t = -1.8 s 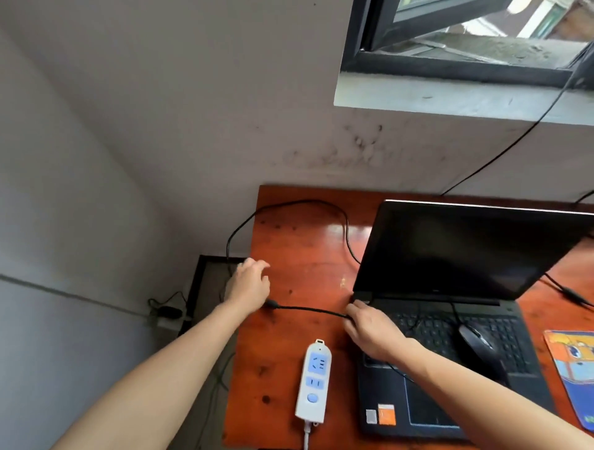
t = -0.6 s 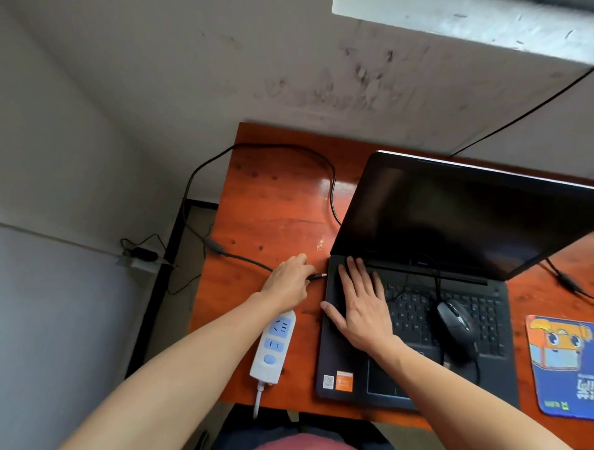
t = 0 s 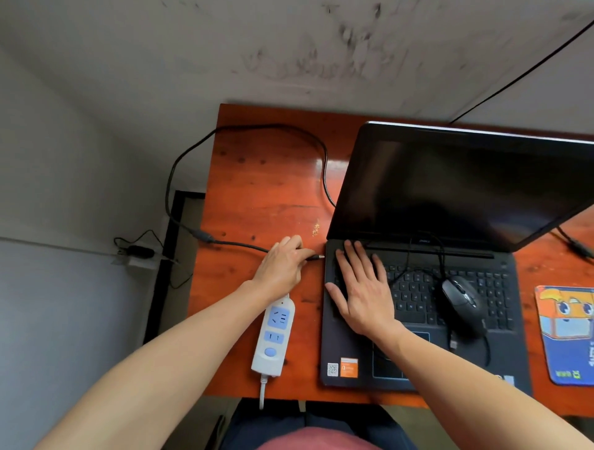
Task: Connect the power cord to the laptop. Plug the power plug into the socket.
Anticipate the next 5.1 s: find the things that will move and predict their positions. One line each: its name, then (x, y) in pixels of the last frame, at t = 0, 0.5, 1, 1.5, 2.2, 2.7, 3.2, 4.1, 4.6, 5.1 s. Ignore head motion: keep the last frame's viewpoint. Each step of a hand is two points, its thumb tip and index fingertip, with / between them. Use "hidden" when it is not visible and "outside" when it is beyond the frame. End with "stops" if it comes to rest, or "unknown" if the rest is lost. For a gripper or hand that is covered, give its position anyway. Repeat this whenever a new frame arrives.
black power adapter with charging cable: (246, 246) (245, 243) (246, 245) (247, 239) (241, 237) (246, 234) outside outside outside outside
left hand: (304, 258)/(316, 250) (304, 260)/(317, 253) (304, 258)/(315, 248) (310, 254)/(316, 245) (303, 247)/(306, 249) (306, 248)/(308, 247) (357, 268)/(352, 259) outside outside outside
right hand: (329, 282)/(342, 251) (331, 281)/(344, 251) (331, 280)/(344, 251) (330, 280)/(343, 251) (331, 280)/(343, 250) (330, 281)/(342, 250) (423, 312)/(430, 288) outside outside outside

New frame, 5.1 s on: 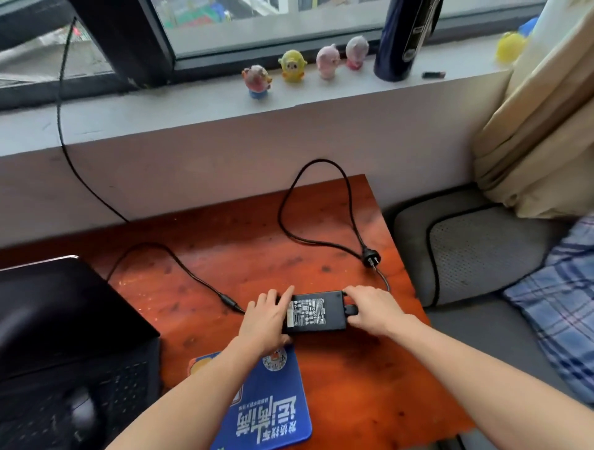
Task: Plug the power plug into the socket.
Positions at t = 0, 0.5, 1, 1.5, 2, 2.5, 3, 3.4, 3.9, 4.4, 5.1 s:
black power adapter with charging cable: (315, 312) (293, 284) (242, 313) (269, 322) (271, 289) (195, 279) (135, 251) (142, 250) (106, 246) hidden hidden
black power cord with plug: (290, 235) (285, 211) (304, 174) (263, 224) (125, 65) outside outside outside outside outside outside
left hand: (291, 338)/(290, 284) (289, 325)/(284, 279) (212, 346)/(222, 302) (163, 177)/(200, 202) (6, 106)/outside outside outside outside outside outside outside
right hand: (349, 315)/(344, 293) (339, 255)/(327, 267) (239, 297)/(252, 260) (251, 333)/(244, 272) (249, 297)/(251, 247) (185, 288)/(197, 244) (147, 253)/(154, 236) (156, 264)/(157, 236) (28, 212)/(66, 231) outside outside

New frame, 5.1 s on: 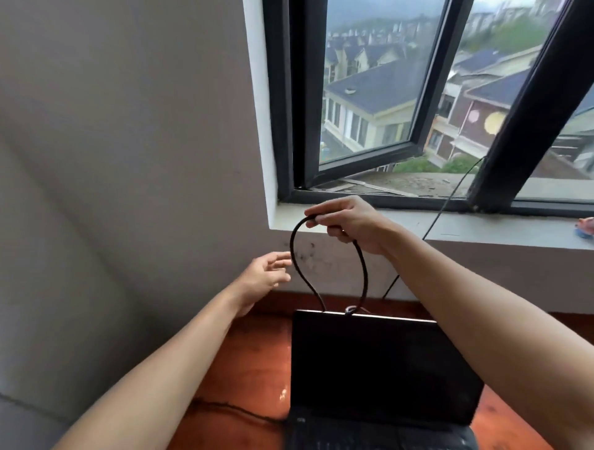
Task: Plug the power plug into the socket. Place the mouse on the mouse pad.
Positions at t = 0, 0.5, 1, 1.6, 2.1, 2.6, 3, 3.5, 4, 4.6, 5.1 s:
black power cord with plug: (306, 220) (214, 257) (177, 332) (189, 337) (219, 351) (231, 358) (216, 361) (211, 377) (193, 389) (192, 395) (189, 388)
left hand: (289, 277)/(297, 257) (180, 269)/(182, 279) (142, 365)/(150, 375) (164, 368)/(169, 369) outside outside outside outside outside outside outside
right hand: (317, 222)/(306, 214) (277, 260)/(274, 254) outside outside outside outside outside outside outside outside outside

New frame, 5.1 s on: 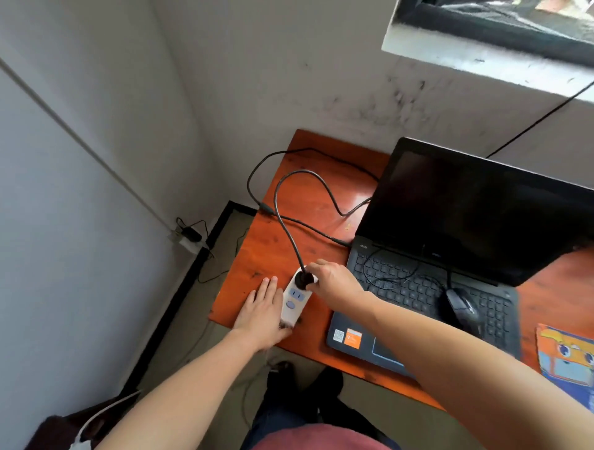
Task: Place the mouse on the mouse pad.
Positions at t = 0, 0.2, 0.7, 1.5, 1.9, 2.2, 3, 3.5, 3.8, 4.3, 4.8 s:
black power cord with plug: (277, 193) (315, 180) stops
black wired mouse: (462, 309) (462, 309) (462, 309) (519, 322) outside outside outside stops
left hand: (293, 326)/(278, 286) (293, 319)/(288, 302) (412, 321)/(409, 312) (463, 287)/(472, 266) (503, 268)/(485, 270) (509, 273)/(506, 289) outside outside outside outside outside
right hand: (311, 281)/(308, 271) (360, 286)/(352, 274) (490, 357)/(492, 343) (535, 349)/(525, 317) outside outside outside outside outside outside outside

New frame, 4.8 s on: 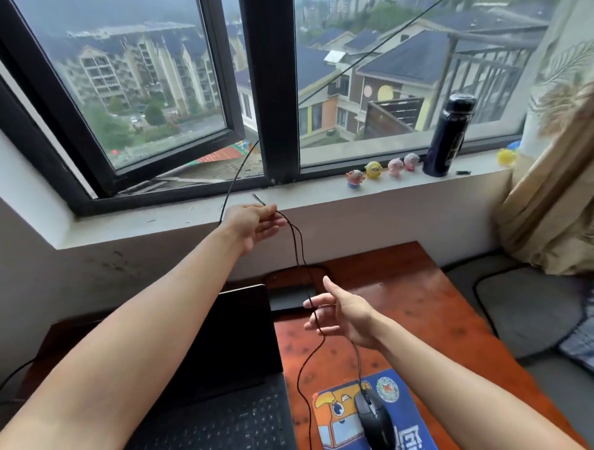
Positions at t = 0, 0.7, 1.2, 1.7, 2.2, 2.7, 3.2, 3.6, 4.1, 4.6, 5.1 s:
left hand: (276, 208)/(277, 212) (229, 262)/(229, 262) (268, 255)/(271, 262) (247, 268)/(246, 263) (262, 369)/(265, 364) (263, 427)/(256, 406) stops
right hand: (320, 280)/(305, 309) (314, 270)/(311, 277) (317, 270)/(320, 275) (338, 306)/(346, 328) (324, 355)/(319, 349) (316, 382)/(318, 378) (305, 387)/(306, 380) (296, 393)/(296, 389) (294, 397)/(293, 392) (300, 396)/(300, 391) (313, 393)/(311, 376)

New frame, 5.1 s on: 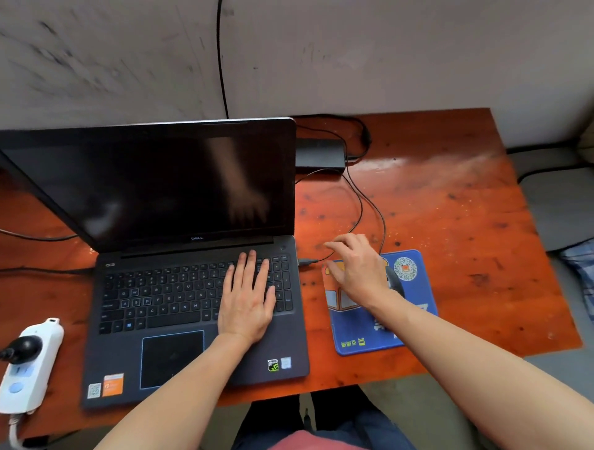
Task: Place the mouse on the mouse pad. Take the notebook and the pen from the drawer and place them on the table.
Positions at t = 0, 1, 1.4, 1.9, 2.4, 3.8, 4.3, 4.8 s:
left hand: (270, 287)/(261, 264) (240, 347)/(235, 338) outside unknown
right hand: (327, 263)/(327, 245) (334, 290)/(336, 259) outside outside unknown

